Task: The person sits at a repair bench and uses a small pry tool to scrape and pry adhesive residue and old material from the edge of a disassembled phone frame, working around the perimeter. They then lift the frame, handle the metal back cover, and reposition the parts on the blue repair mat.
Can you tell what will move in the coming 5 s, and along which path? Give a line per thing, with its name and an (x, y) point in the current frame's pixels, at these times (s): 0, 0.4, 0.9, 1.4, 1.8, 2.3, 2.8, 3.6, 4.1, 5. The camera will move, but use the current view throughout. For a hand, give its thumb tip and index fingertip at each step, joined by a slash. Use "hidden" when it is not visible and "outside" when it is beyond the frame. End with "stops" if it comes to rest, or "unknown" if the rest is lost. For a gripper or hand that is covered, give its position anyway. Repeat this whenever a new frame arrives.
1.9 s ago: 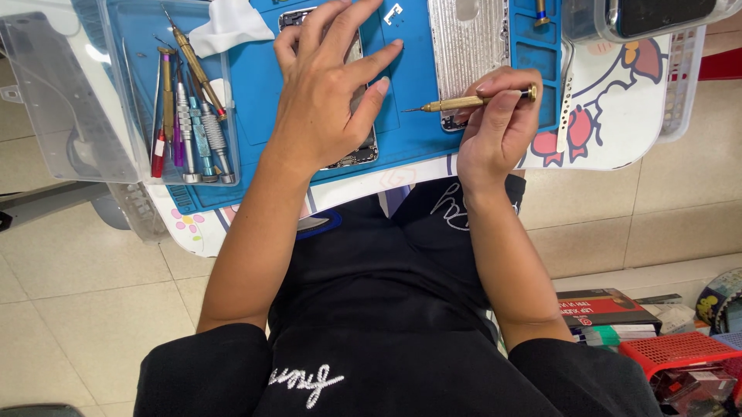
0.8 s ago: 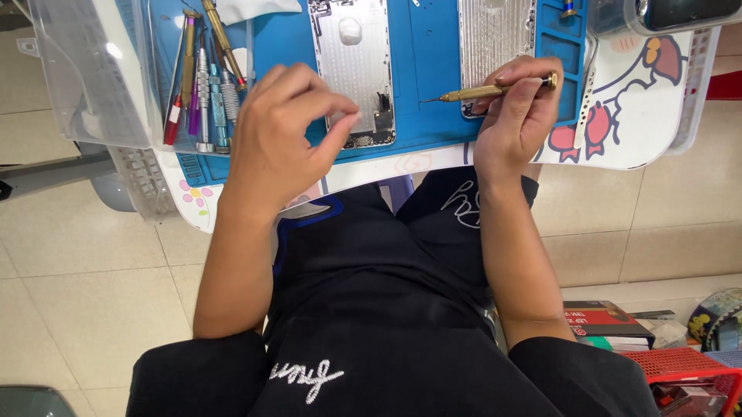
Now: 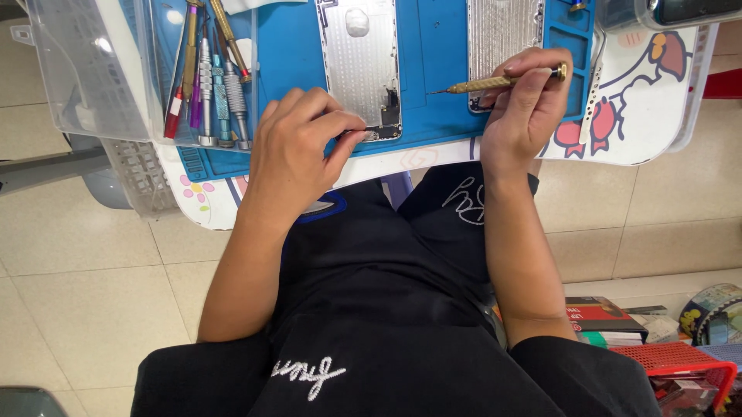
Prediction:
gold precision screwdriver: (500, 82) (502, 83) (500, 100) (364, 138) (342, 131) (350, 130) (465, 27) (406, 88) (466, 1) (449, 11)
silver phone frame with black components: (361, 60) (357, 61) (343, 65) (331, 68) (329, 70) (331, 68) (345, 60) stops
left hand: (366, 135)/(359, 128) (337, 152)/(338, 129) (331, 160)/(337, 137) (320, 153)/(315, 111) (320, 154)/(308, 109) (319, 153)/(307, 110) (325, 153)/(320, 111) (326, 151)/(323, 110) (328, 146)/(324, 105) (329, 144)/(326, 103)
right hand: (543, 71)/(517, 75) (545, 72)/(516, 77) (551, 88)/(524, 86) (362, 143)/(366, 143) (339, 138)/(353, 128) (351, 138)/(362, 125) (448, 41)/(458, 40) (405, 101)/(413, 84) (458, 21)/(471, 6) (452, 29)/(443, 10)

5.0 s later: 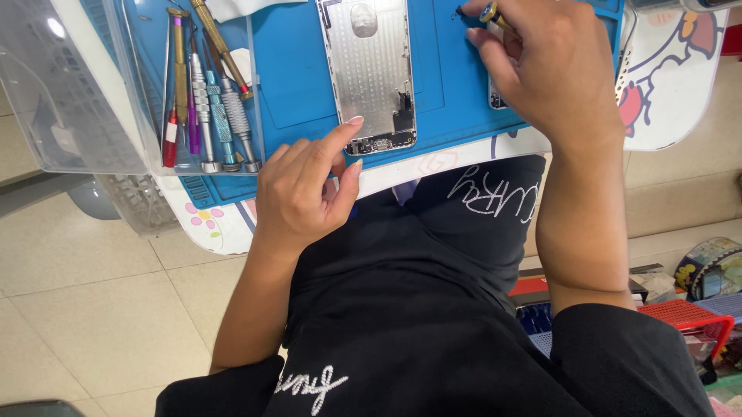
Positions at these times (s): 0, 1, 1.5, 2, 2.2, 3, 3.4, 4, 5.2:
gold precision screwdriver: (485, 15) (477, 149) (407, 148) (403, 141) (404, 142) (374, 161) hidden hidden (425, 153)
left hand: (355, 158)/(355, 119) (365, 165)/(357, 121) (368, 161)/(356, 115) (367, 161)/(354, 117) (365, 162)/(352, 116) (364, 169)/(352, 119) (360, 168)/(347, 121) (363, 166)/(343, 118) (371, 159)/(362, 143)
right hand: (486, 34)/(480, 14) (497, 155)/(459, 137) (416, 157)/(400, 142) (415, 153)/(400, 136) (414, 155)/(401, 136) (356, 167)/(367, 153) (341, 158)/(368, 144) (350, 160)/(356, 141) (419, 160)/(400, 133)

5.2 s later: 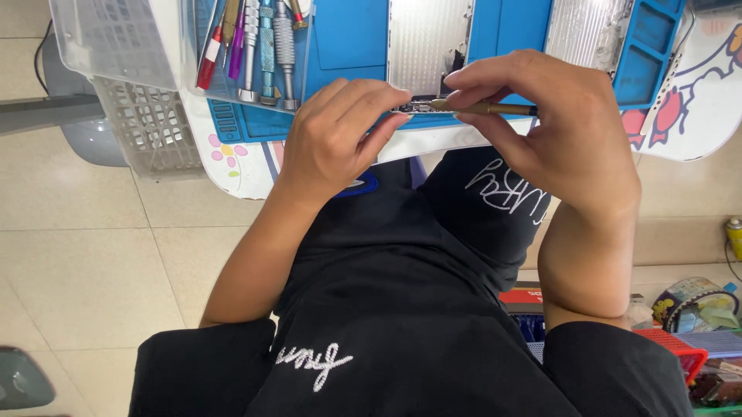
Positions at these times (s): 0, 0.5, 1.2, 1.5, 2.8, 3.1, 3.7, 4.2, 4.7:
gold precision screwdriver: (473, 107) (503, 107) (580, 66) (578, 69) (584, 66) (557, 95) (531, 82) (473, 96) (431, 103)
left hand: (407, 116)/(402, 96) (405, 112)/(399, 109) (406, 115)/(400, 116) (401, 114)/(393, 116) (490, 44)/(509, 21) (392, 105)/(399, 74) (406, 134)/(394, 64) (402, 131)/(389, 59) (400, 130)/(392, 64)
right hand: (463, 117)/(455, 79) (478, 121)/(494, 93) (564, 66)/(596, 63) (565, 69)/(600, 66) (572, 70)/(603, 64) (581, 98)/(580, 87) (531, 85)/(553, 80) (501, 100)/(474, 83) (430, 101)/(420, 97)

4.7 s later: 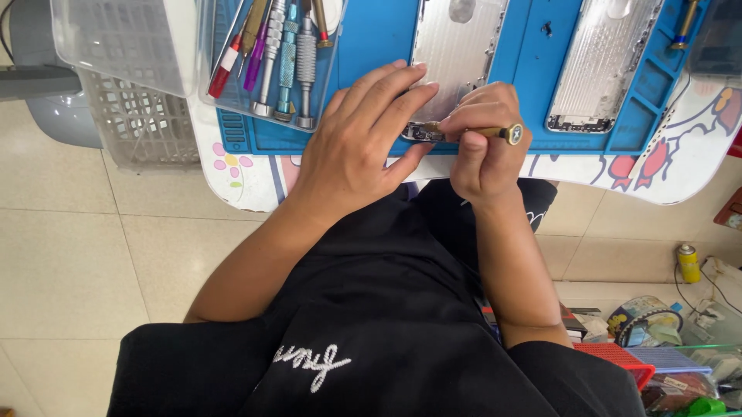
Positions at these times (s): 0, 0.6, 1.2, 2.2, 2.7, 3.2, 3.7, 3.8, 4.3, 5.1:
gold precision screwdriver: (466, 131) (468, 150) hidden hidden (505, 143) (516, 151) (619, 115) (616, 119) (614, 120) (610, 114)
silver phone frame with black components: (454, 56) (453, 57) (459, 51) (456, 57) (461, 57) (460, 38) stops
left hand: (425, 149)/(430, 86) (424, 153)/(434, 94) (427, 148)/(425, 93) (428, 147)/(432, 89) (437, 140)/(436, 109) (440, 140)/(437, 134) (439, 144)/(435, 146) (436, 142)/(435, 141) (524, 98)/(526, 92) (543, 57)/(536, 49)
right hand: (469, 131)/(452, 121) (427, 146)/(439, 128) (416, 126)/(459, 118) (442, 144)/(423, 131) (498, 146)/(498, 131) (504, 154)/(504, 136) (600, 112)/(618, 104) (599, 115)/(616, 107) (596, 119)/(613, 111) (592, 115)/(608, 107)

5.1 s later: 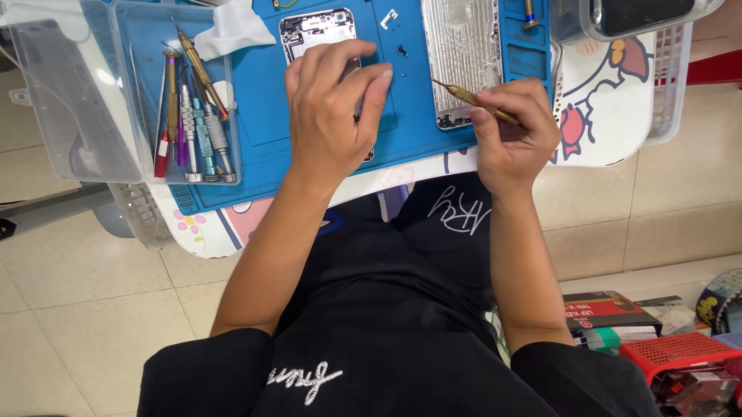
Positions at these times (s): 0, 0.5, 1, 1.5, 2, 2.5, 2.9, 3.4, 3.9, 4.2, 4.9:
gold precision screwdriver: (480, 103) (477, 102) (477, 104) (515, 85) (521, 88) (503, 86) stops
silver phone frame with black components: (328, 86) (328, 86) (328, 86) (328, 86) (328, 86) (328, 86) (328, 86) (328, 86) (328, 86) (328, 86) (296, 82)
curved metal tweezers: (559, 83) (559, 83) (559, 83) (559, 83) (559, 83) (546, 78) (540, 86) (549, 118) (437, 242) (400, 242) (367, 134)
left hand: (387, 79)/(385, 74) (396, 103)/(392, 84) (396, 103)/(396, 83) (394, 106)/(399, 77) (395, 104)/(400, 80) (392, 105)/(399, 80) (388, 112)/(396, 87) (367, 131)/(378, 110) (292, 231)/(306, 212) (299, 231)/(295, 193) (281, 169)/(275, 122)
right hand: (471, 107)/(483, 96) (470, 102)/(481, 93) (468, 106)/(479, 97) (517, 104)/(518, 86) (511, 113)/(505, 98) (543, 90)/(560, 90) (540, 104)/(552, 110) (555, 138)/(573, 119) (440, 250)/(427, 239) (400, 244)/(385, 242) (371, 143)/(353, 121)

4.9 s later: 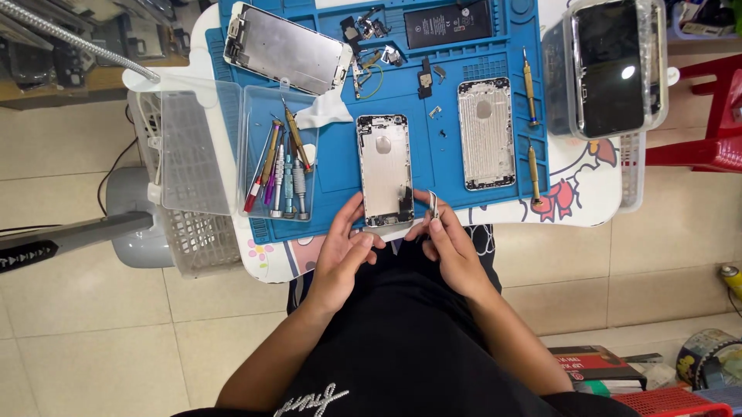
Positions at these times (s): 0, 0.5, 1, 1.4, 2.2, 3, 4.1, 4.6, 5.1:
silver phone frame with black components: (386, 170) (397, 193) (403, 274) (437, 300) (462, 311) stops
curved metal tweezers: (434, 211) (434, 236) (453, 342) (489, 354) (444, 337) stops
left hand: (365, 237)/(356, 196) (382, 246)/(391, 237) (369, 293)/(433, 263) (406, 296)/(457, 280) (455, 298)/(460, 326) (454, 295)/(452, 325) (460, 302)/(459, 330) (459, 299)/(455, 328) (459, 300)/(452, 331)
right hand: (436, 218)/(418, 198) (434, 244)/(419, 247) (442, 336)/(433, 340) (484, 348)/(475, 339) (446, 337)/(446, 324) (442, 335)/(440, 324) (446, 336)/(440, 327) stops

